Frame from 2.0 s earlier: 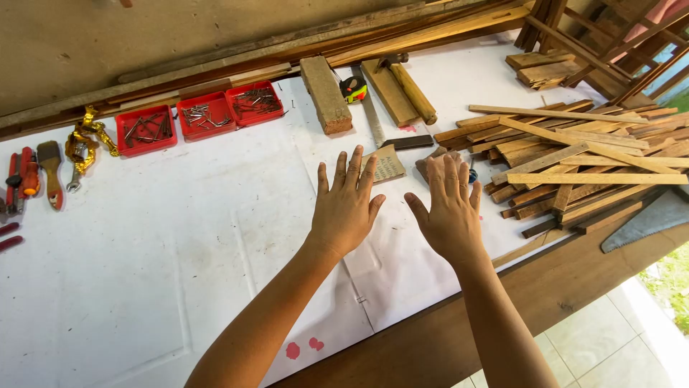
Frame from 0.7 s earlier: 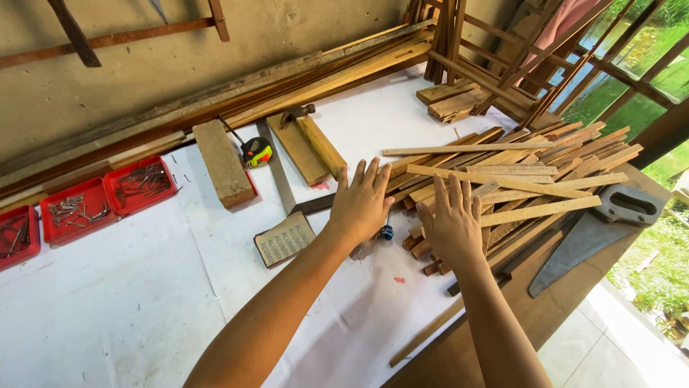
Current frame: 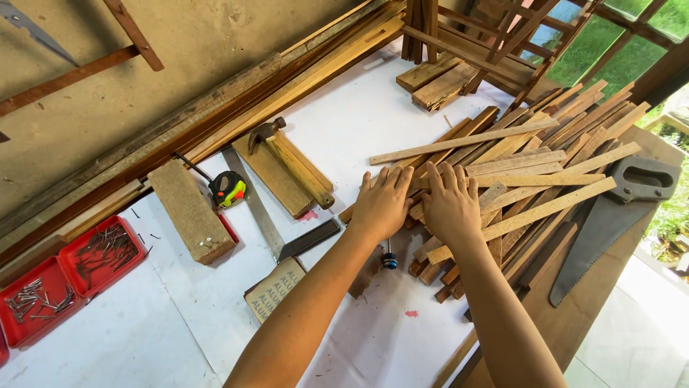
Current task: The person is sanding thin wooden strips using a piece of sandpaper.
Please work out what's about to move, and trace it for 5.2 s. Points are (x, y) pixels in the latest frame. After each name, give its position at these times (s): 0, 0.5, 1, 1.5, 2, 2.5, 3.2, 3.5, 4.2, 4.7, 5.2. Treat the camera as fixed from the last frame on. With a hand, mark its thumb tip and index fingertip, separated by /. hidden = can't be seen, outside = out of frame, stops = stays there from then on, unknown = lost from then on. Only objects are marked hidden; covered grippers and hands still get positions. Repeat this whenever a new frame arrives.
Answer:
pale wooden strip: (522, 220) (519, 221) (509, 219) (508, 221) (501, 223) (489, 234) (452, 222) (446, 219) hidden hidden hidden
pale wooden strip: (565, 176) (565, 176) (567, 171) (544, 169) (528, 171) (533, 164) (523, 166) (524, 163) (530, 176) (505, 182) (507, 181)
left hand: (408, 201)/(408, 167) (384, 207)/(389, 201) (449, 234)/(439, 170) (427, 216)/(426, 185) (437, 164)/(428, 168) (473, 165)/(466, 159) (441, 190)/(450, 152) (452, 192)/(445, 175) (448, 190)/(441, 183) (448, 176)/(435, 163) (448, 203)/(443, 190)
right hand: (425, 196)/(433, 161) (410, 208)/(408, 182) (443, 193)/(455, 170) (494, 196)/(492, 158) (471, 195)/(461, 172) (472, 182)/(469, 174) (508, 182)/(519, 158) (485, 192)/(488, 165) (485, 186)/(472, 151) (482, 194)/(474, 184) (475, 194)/(463, 173)

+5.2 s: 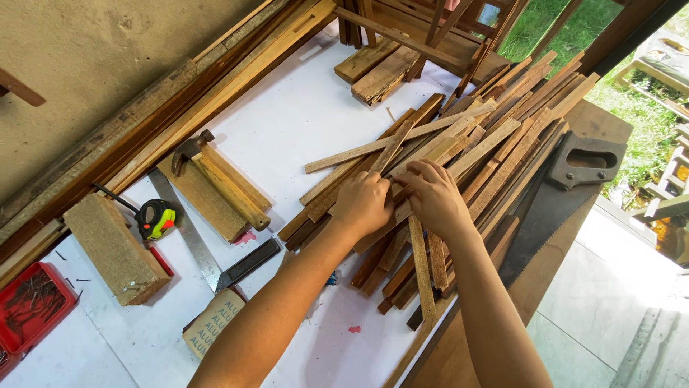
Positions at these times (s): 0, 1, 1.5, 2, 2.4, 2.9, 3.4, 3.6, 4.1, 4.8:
thin wooden strip: hidden (390, 204) (364, 201) (365, 199) (358, 205) (343, 214) (305, 233) (289, 246) (240, 278) (180, 327)
left hand: (389, 205)/(384, 191) (395, 204)/(385, 198) (382, 210)/(377, 193) (387, 200)/(379, 184) (364, 209)/(359, 205) (325, 257)/(323, 232) (275, 296)/(274, 276) (249, 318)/(252, 305) outside/(163, 379) outside
right hand: (413, 195)/(398, 175) (420, 186)/(414, 174) (425, 181)/(421, 173) (408, 186)/(400, 169) (390, 195)/(386, 188) (346, 240)/(338, 220) (298, 275)/(298, 262) (280, 285)/(281, 274) outside/(182, 362) outside

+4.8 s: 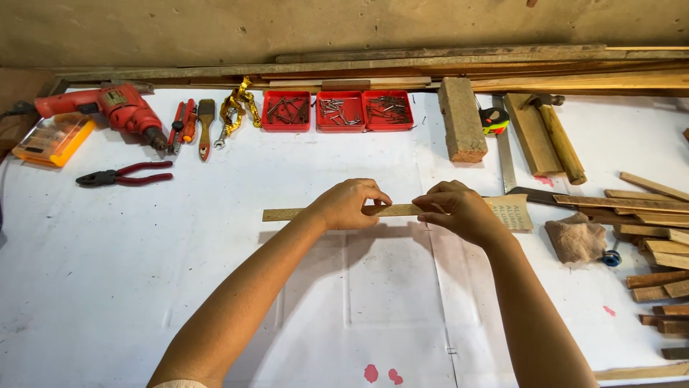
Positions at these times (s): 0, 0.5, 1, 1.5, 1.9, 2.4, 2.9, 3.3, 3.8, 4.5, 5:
thin wooden strip: (375, 211) (351, 213) (343, 214) (324, 217) stops
left hand: (375, 220)/(389, 206) (353, 217)/(360, 200) (359, 212)/(363, 191) (445, 193)/(447, 182) (538, 197)/(542, 185) (642, 215)/(647, 203) outside outside outside outside outside
right hand: (420, 218)/(415, 202) (390, 212)/(386, 199) (396, 211)/(392, 191) (478, 202)/(481, 185) (554, 207)/(560, 194) (679, 234)/(687, 222) outside outside outside outside outside

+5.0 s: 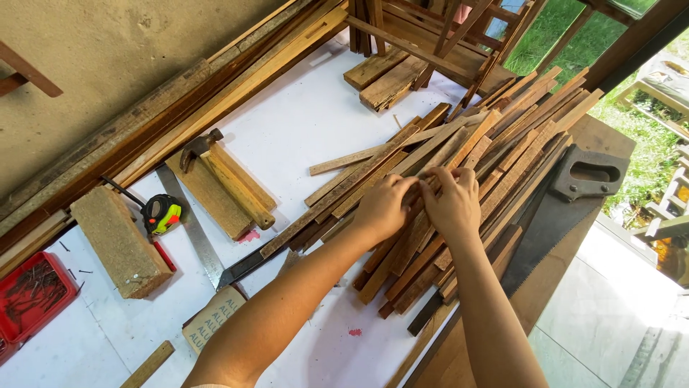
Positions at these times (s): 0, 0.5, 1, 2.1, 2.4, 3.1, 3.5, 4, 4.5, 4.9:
thin wooden strip: hidden (405, 164) (409, 170) (419, 172) (413, 181) (355, 218) (300, 264) (246, 325) outside outside
left hand: (405, 207)/(413, 181) (394, 223)/(387, 194) (388, 192)/(380, 200) (382, 192)/(395, 207) (375, 203)/(385, 196) (335, 253)/(330, 223) (287, 302)/(275, 274) (220, 381)/(211, 352) outside outside
right hand: (423, 185)/(434, 171) (446, 189)/(452, 182) (443, 191)/(466, 180) (424, 179)/(442, 165) (416, 177)/(440, 165) (356, 236)/(345, 218) (301, 282)/(294, 263) (249, 354)/(236, 335) outside outside

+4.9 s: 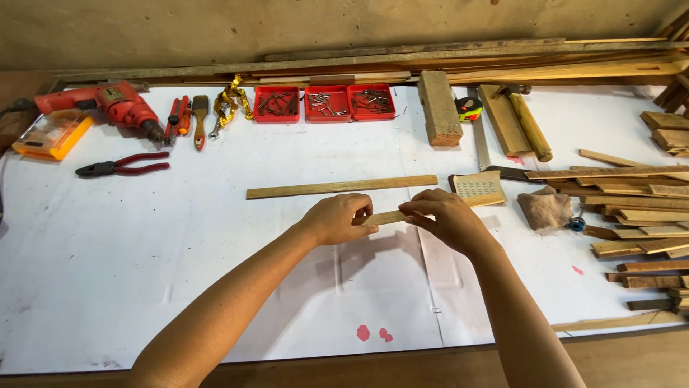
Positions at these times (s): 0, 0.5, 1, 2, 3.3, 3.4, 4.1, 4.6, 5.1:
thin wooden strip: (342, 186) (342, 186) (342, 186) (339, 198) (206, 202) (192, 204) (176, 210) (170, 213) (170, 213)
thin wooden strip: (396, 216) (359, 222) (354, 227) (350, 221) stops
left hand: (376, 232)/(362, 219) (334, 235)/(325, 224) (322, 235)/(314, 225) (316, 199)/(315, 195) (179, 220)/(175, 209) (166, 225)/(162, 214) (141, 232)/(140, 212) (189, 211)/(182, 192) (284, 229)/(281, 211)
right hand: (408, 220)/(402, 207) (368, 227)/(362, 215) (358, 232)/(355, 216) (348, 192)/(346, 189) (204, 187)/(196, 184) (188, 189)/(182, 186) (165, 191)/(162, 189) (206, 190)/(191, 182) (304, 210)/(302, 205)

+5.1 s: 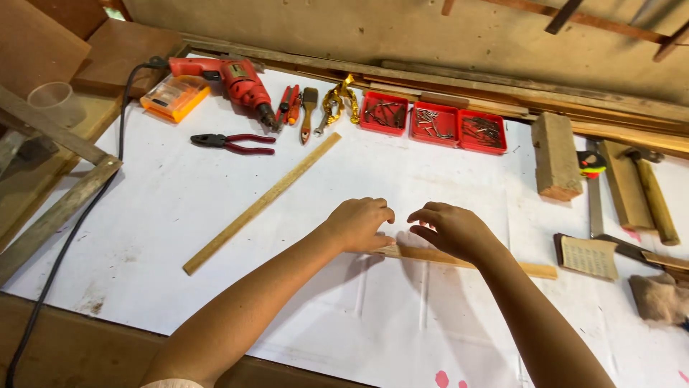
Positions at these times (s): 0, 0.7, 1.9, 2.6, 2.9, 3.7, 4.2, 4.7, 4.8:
thin wooden strip: (450, 259) (453, 260) (467, 252) (471, 264) stops
folded piece of sandpaper: (587, 257) (587, 257) (587, 257) (587, 257) (587, 257) (560, 258) (553, 249) (482, 232) (473, 234)
left hand: (390, 244)/(387, 224) (429, 265)/(428, 263) (460, 247)/(459, 229) (511, 264)/(517, 241) (578, 273)/(587, 248) (582, 270)/(584, 247) (585, 249)/(572, 241) (511, 243)/(506, 238) (495, 243)/(492, 238)
right hand: (415, 230)/(412, 223) (478, 268)/(478, 264) (475, 263)/(471, 239) (527, 273)/(523, 252) (598, 272)/(597, 253) (620, 280)/(612, 254) (619, 255)/(610, 249) (531, 252)/(517, 240) (518, 258)/(503, 236)

